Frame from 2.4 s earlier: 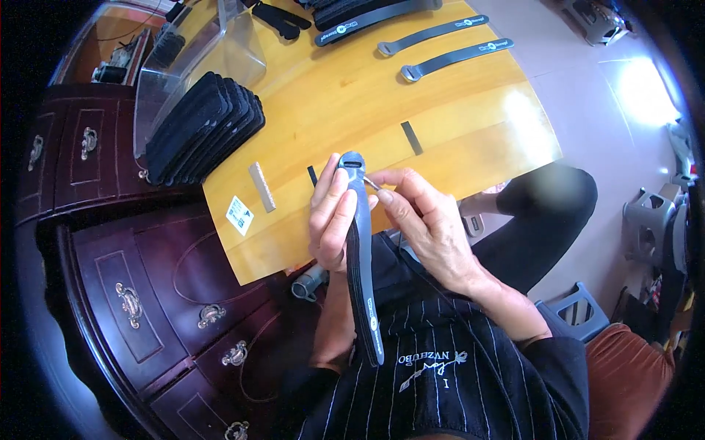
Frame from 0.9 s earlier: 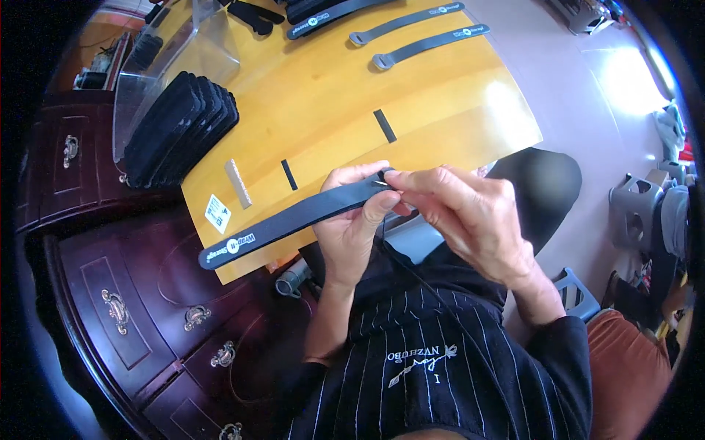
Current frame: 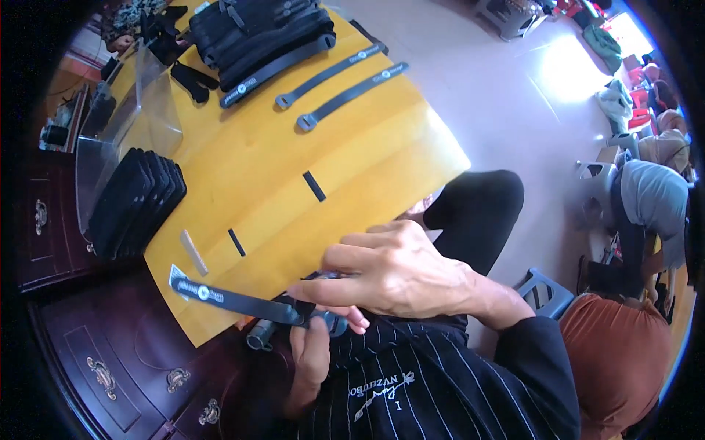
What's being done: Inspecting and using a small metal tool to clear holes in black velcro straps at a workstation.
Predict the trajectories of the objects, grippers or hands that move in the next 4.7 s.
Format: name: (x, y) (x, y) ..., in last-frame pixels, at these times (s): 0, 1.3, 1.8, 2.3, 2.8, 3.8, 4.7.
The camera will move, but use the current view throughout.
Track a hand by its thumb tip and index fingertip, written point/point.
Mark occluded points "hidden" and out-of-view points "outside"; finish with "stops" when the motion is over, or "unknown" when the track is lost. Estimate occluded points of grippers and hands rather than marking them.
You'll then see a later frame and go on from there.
stack of black velcro straps: (256, 307) (286, 241) (244, 259) (245, 264) (246, 283) (237, 288) (249, 314)
small metal pick tool: hidden (445, 125) (349, 135) (334, 140) (346, 154) (315, 266) (303, 268)
black velcro strap with logo: hidden hidden (397, 104) (379, 112) (374, 115) (365, 121) (365, 121)
left hand: (314, 314)/(347, 314) (328, 312)/(350, 293) (281, 309)/(311, 286) (285, 305)/(305, 281) (296, 303)/(307, 276) (282, 269)/(271, 240) (290, 269)/(259, 259)
right hand: (342, 302)/(319, 288) (442, 126)/(449, 118) (358, 139)/(367, 128) (331, 152)/(341, 131) (337, 172)/(346, 136) (327, 275)/(321, 260) (318, 277)/(309, 264)

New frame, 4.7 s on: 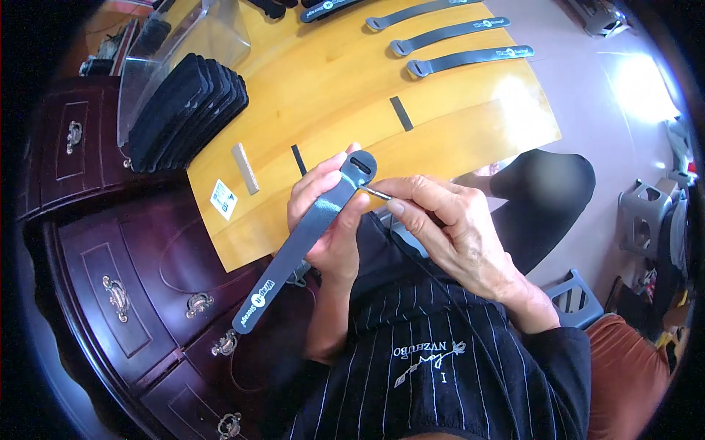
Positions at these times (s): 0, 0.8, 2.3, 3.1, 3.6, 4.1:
stack of black velcro straps: (304, 238) (337, 257) (319, 211) (319, 204) (301, 221) (358, 202)
small metal pick tool: (381, 195) (371, 188) (420, 195) (421, 210) (425, 231) (429, 253)
left hand: (365, 193)/(331, 174) (363, 186)/(338, 184) (417, 212)/(404, 181) (425, 225)/(421, 203) (386, 236)/(398, 229) (415, 278)/(432, 267)
right hand: (398, 208)/(388, 192) (381, 202)/(371, 188) (448, 213)/(434, 184) (442, 220)/(428, 197) (406, 223)/(378, 205) (422, 307)/(438, 257)

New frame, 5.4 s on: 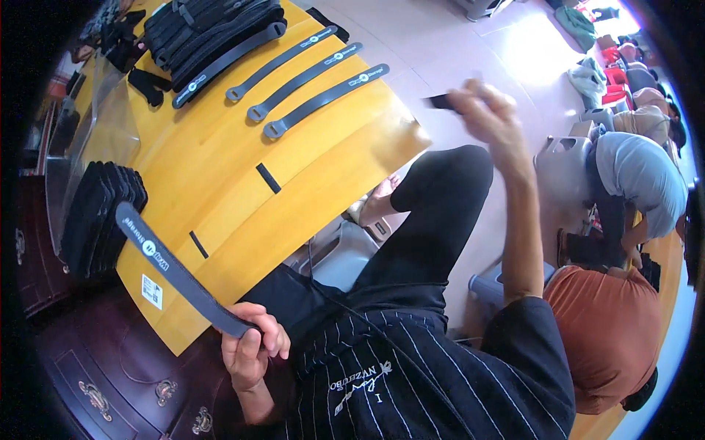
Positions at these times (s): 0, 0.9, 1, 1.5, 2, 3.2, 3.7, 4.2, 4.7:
stack of black velcro straps: (183, 282) (182, 292) (180, 292) (185, 305) (210, 310) (209, 316) (214, 318) stops
small metal pick tool: hidden (308, 146) (310, 143) (316, 145) (268, 278) stops
black velcro strap with logo: (443, 101) (366, 110) (365, 112) (357, 116) stops
left hand: (248, 335)/(259, 308) (236, 317)/(251, 284) (238, 314)/(251, 281) (221, 298)/(209, 267) (252, 281)/(223, 262) (251, 284)/(218, 268) (254, 281)/(220, 265) stops
right hand: (457, 94)/(450, 104) (308, 149)/(329, 149) (307, 150)/(330, 147) (311, 164)/(331, 150) (284, 287)/(280, 270) (285, 285)/(275, 269) (288, 282)/(278, 265) stops

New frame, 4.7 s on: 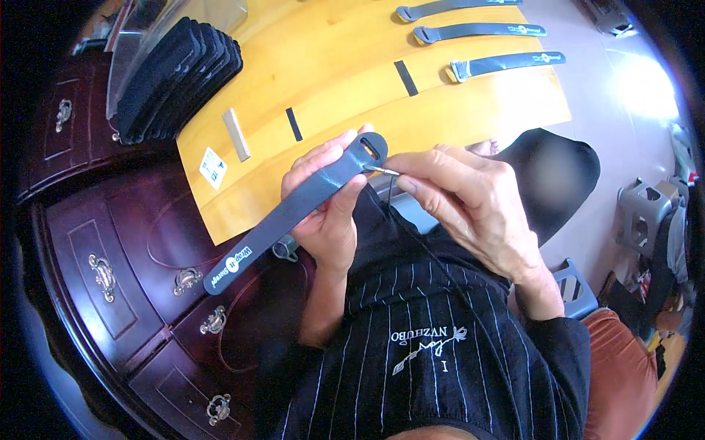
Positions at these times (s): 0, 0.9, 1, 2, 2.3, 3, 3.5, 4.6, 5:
stack of black velcro straps: (295, 207) (294, 204) (295, 206) (299, 208) (321, 231) (350, 231) (346, 224) (268, 183) (259, 187)
small metal pick tool: (387, 172) (388, 174) (388, 173) (391, 170) (382, 161) (371, 138) (373, 142) hidden hidden
left hand: (364, 174)/(327, 146) (362, 177)/(324, 147) (362, 176)/(326, 147) (362, 171)/(323, 148) (362, 170)/(318, 160) (368, 146)/(336, 148) (362, 155)/(343, 156) (372, 147)/(345, 110) (367, 146)/(348, 116)
right hand: (411, 186)/(401, 163) (414, 192)/(399, 168) (411, 191)/(399, 165) (407, 186)/(396, 160) (406, 182)/(394, 155) (385, 165)/(370, 149) (383, 158)/(368, 135) (402, 169)/(387, 116) (406, 177)/(391, 127)

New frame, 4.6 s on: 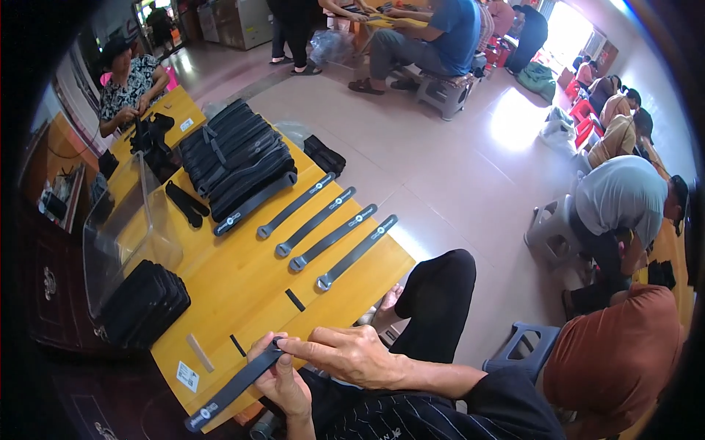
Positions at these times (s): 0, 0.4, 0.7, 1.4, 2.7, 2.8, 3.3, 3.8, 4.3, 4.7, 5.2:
stack of black velcro straps: (237, 385) (232, 388) (231, 388) (229, 373) (247, 320) (256, 324) (282, 358) (203, 299) (201, 293) (194, 297) (193, 299)
small metal pick tool: hidden hidden hidden hidden (334, 354) (326, 362) (458, 294) (546, 226) (476, 246) (408, 280) (367, 323)
black velcro strap with logo: hidden hidden hidden hidden (286, 340) (300, 354) (511, 191) (521, 283) (465, 287) (408, 326) (314, 355)
left hand: (285, 355)/(265, 336) (282, 355)/(268, 338) (295, 360)/(284, 345) (298, 368)/(299, 355) (275, 356)/(297, 355) (282, 364)/(304, 362) (298, 411)/(307, 410) (200, 317)/(206, 321) (204, 314)/(198, 303) (197, 318)/(189, 307) (312, 361)/(309, 350)
right hand: (309, 360)/(286, 338) (309, 365)/(289, 343) (310, 359)/(290, 342) (313, 370)/(298, 355) (330, 377)/(310, 331) (320, 387)/(297, 336) (541, 177)/(534, 168) (553, 223)/(542, 227) (464, 263)/(453, 270) (392, 301)/(386, 309) (331, 369)/(334, 357)

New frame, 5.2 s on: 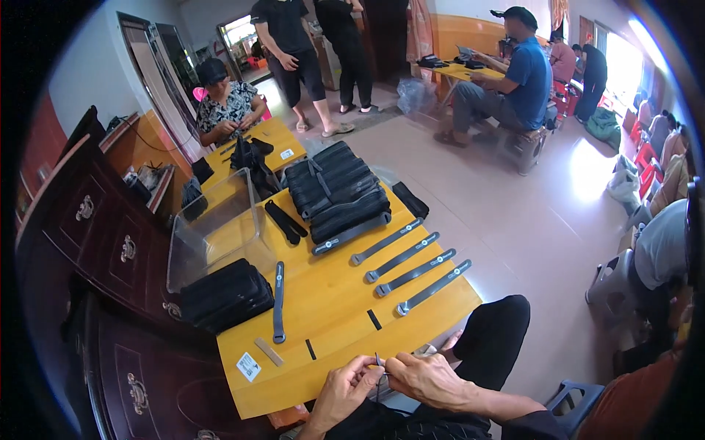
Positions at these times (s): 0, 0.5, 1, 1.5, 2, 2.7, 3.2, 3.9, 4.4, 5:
small metal pick tool: (434, 342) (397, 368) (365, 387) (395, 369) (399, 338) (393, 289) (392, 288) (388, 289) (385, 290) (377, 293)
black velcro strap with logo: (380, 365) (373, 373) (363, 381) (359, 382) (346, 365) (343, 325) stops
left hand: (378, 369)/(376, 361) (376, 380)/(378, 362) (354, 373)/(359, 368) (306, 372)/(316, 369) (298, 374)/(303, 368) (301, 345)/(299, 339) (303, 340)/(299, 336) (303, 343)/(299, 337) (303, 345)/(299, 340) (305, 340)/(302, 336)
right hand: (391, 380)/(397, 369) (385, 383)/(389, 370) (375, 392)/(373, 374) (390, 384)/(396, 376) (394, 352)/(399, 349) (385, 303)/(399, 300) (385, 299)/(398, 298) (384, 298)/(397, 297) (384, 300)/(396, 298) (377, 303)/(389, 297)

